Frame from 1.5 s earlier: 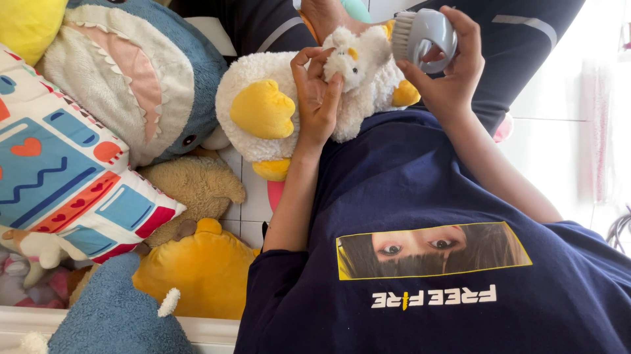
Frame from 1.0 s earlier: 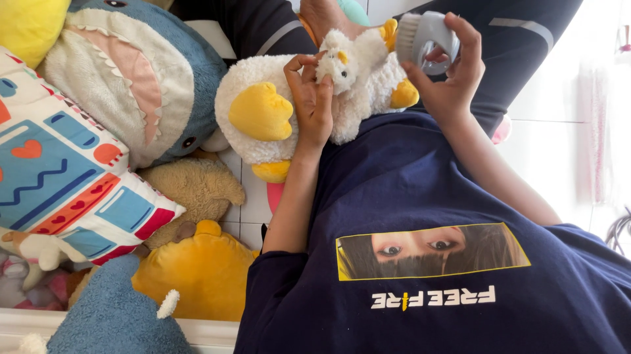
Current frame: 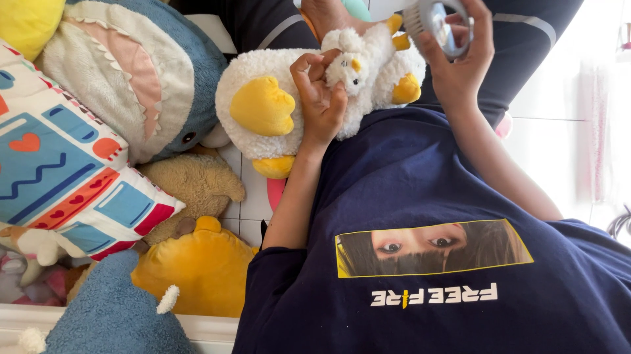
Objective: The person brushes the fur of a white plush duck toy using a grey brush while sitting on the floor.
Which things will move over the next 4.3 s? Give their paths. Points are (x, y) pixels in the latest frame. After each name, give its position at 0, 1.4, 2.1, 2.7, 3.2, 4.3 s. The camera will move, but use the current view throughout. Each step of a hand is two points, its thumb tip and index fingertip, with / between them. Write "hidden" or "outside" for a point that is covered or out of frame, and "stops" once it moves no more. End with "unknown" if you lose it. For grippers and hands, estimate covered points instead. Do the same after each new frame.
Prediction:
grey scrubbing brush: (438, 26) (409, 29) (402, 40) (387, 60) (384, 66) (420, 47)
left hand: (341, 84)/(321, 63) (356, 93)/(334, 69) (358, 96)/(336, 71) (342, 87)/(316, 68) (340, 81)/(315, 66) (330, 82)/(311, 68)
right hand: (423, 29)/outside (395, 47)/(418, 10) (395, 69)/(416, 24) (379, 92)/(399, 52) (378, 102)/(409, 54) (402, 81)/(455, 35)

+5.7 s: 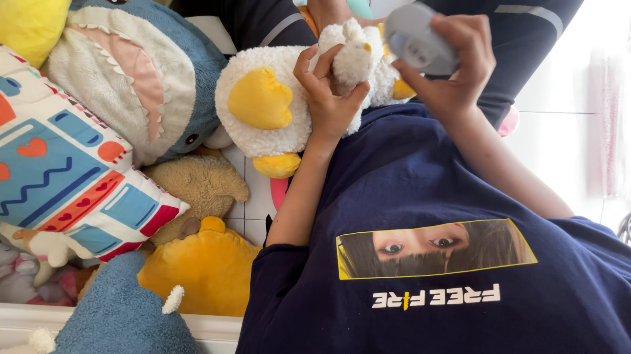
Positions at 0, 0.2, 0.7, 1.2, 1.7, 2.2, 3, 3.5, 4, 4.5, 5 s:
grey scrubbing brush: (421, 39) (381, 79) (397, 61) (418, 28) (391, 77) (389, 66) (391, 64) (395, 60) (403, 45) (410, 34) (414, 35)
left hand: (364, 83)/(318, 51) (372, 86)/(321, 46) (370, 89)/(333, 43) (375, 97)/(337, 42) (379, 93)/(333, 38) (386, 92)/(334, 36) (373, 76)/(319, 33) (368, 75)/(319, 32) (367, 74)/(326, 35) (368, 79)/(326, 44) (368, 84)/(328, 49)
right hand: (392, 59)/(437, 22) (371, 111)/(390, 69) (383, 84)/(411, 41) (394, 51)/(434, 9) (385, 110)/(398, 47) (376, 95)/(393, 40) (375, 94)/(405, 50) (377, 85)/(419, 68) (391, 71)/(421, 15) (401, 55)/(426, 9) (408, 52)/(435, 11)

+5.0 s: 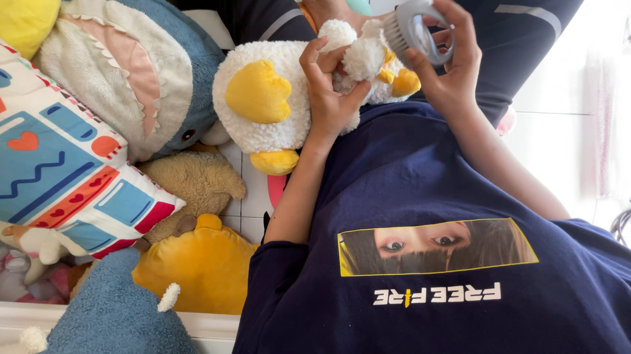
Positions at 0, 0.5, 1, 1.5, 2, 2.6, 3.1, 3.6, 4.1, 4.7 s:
grey scrubbing brush: (415, 30) (421, 31) (421, 31) (419, 37) (405, 53) (407, 39) (422, 29) (414, 31) (420, 30) (393, 44)
left hand: (367, 79)/(327, 42) (367, 78)/(326, 43) (362, 78)/(325, 45) (363, 78)/(330, 49) (362, 73)/(320, 44) (361, 68)/(319, 44) (369, 67)/(336, 32) (368, 69)/(354, 40) (364, 76)/(348, 45) (357, 77)/(347, 53)
right hand: (408, 48)/(437, 5) (414, 45)/(448, 1) (414, 53)/(461, 4) (412, 65)/(451, 14) (391, 83)/(440, 46) (388, 63)/(438, 35) (403, 51)/(449, 19) (402, 53)/(438, 13) (409, 53)/(450, 15) (384, 72)/(414, 30)

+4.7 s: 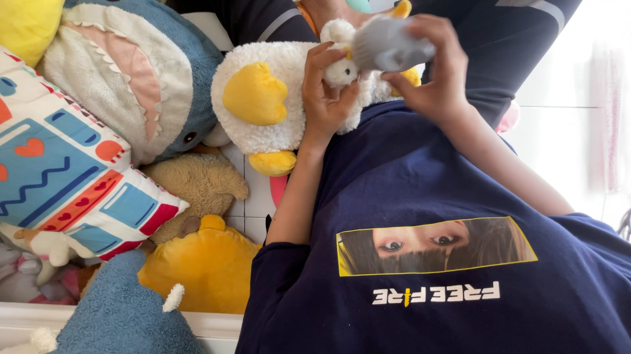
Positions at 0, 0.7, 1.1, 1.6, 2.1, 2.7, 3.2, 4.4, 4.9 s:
grey scrubbing brush: (389, 44) (416, 24) (392, 48) (386, 47) (392, 44) (425, 23) (422, 25) (409, 33) (410, 36)
left hand: (355, 78)/(344, 55) (348, 76)/(329, 63) (343, 66)/(320, 53) (341, 67)/(319, 53) (350, 75)/(324, 51) (348, 79)/(345, 54) (360, 80)/(349, 64) (349, 82)/(359, 82) (360, 77)/(350, 62)
right hand: (381, 73)/(410, 30) (405, 44)/(437, 10) (377, 74)/(411, 41) (376, 72)/(400, 34) (379, 69)/(407, 31) (416, 36)/(452, 1) (411, 44)/(446, 4) (398, 54)/(428, 9) (398, 52)/(425, 10)

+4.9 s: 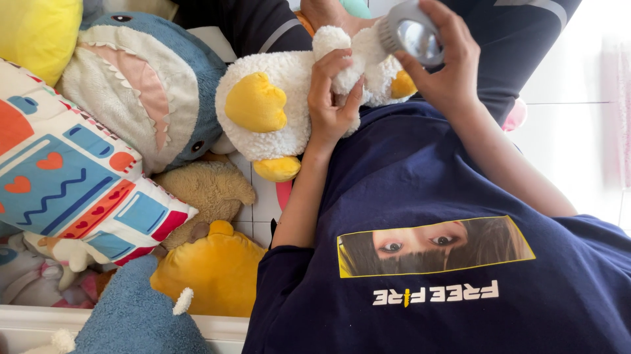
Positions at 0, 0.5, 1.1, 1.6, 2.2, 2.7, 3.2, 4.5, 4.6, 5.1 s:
grey scrubbing brush: (410, 33) (421, 26) (426, 30) (426, 25) (398, 37) (396, 58) (412, 33) (404, 40) (407, 40) (403, 37)
left hand: (361, 77)/(350, 63) (357, 77)/(333, 62) (356, 75)/(330, 62) (359, 83)/(324, 64) (360, 85)/(329, 63) (363, 77)/(342, 60) (365, 77)/(341, 57) (367, 78)/(322, 50) (367, 77)/(320, 49) (366, 78)/(316, 51)
right hand: (398, 50)/(424, 6) (405, 39)/(436, 7) (409, 45)/outside (412, 43)/outside (391, 52)/(412, 6) (377, 88)/(422, 41) (393, 54)/(434, 6) (389, 61)/(411, 10) (391, 64)/(436, 7) (389, 64)/(421, 15)

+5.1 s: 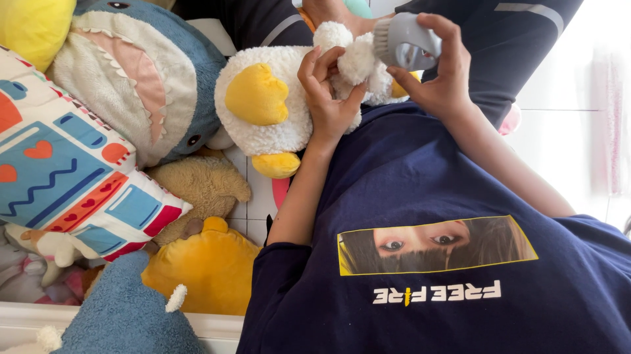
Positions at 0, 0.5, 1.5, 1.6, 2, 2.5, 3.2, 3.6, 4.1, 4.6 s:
grey scrubbing brush: (405, 41) (406, 42) (403, 47) (416, 35) (410, 43) (410, 38) (418, 40) (411, 36) stops
left hand: (366, 80)/(319, 50) (367, 80)/(318, 53) (354, 89)/(333, 69) (357, 85)/(332, 62) (363, 88)/(325, 68) (356, 88)/(316, 68) (363, 82)/(316, 55) (360, 82)/(333, 54) (370, 82)/(352, 56) (374, 85)/(352, 61)
right hand: (390, 67)/(423, 20) (392, 65)/(422, 22) (406, 48)/(416, 11) (423, 41)/(440, 1) (409, 43)/(424, 10) (405, 42)/(426, 12) (411, 67)/(462, 35) (399, 54)/(434, 12) (399, 57)/(430, 13) (399, 61)/(432, 18)

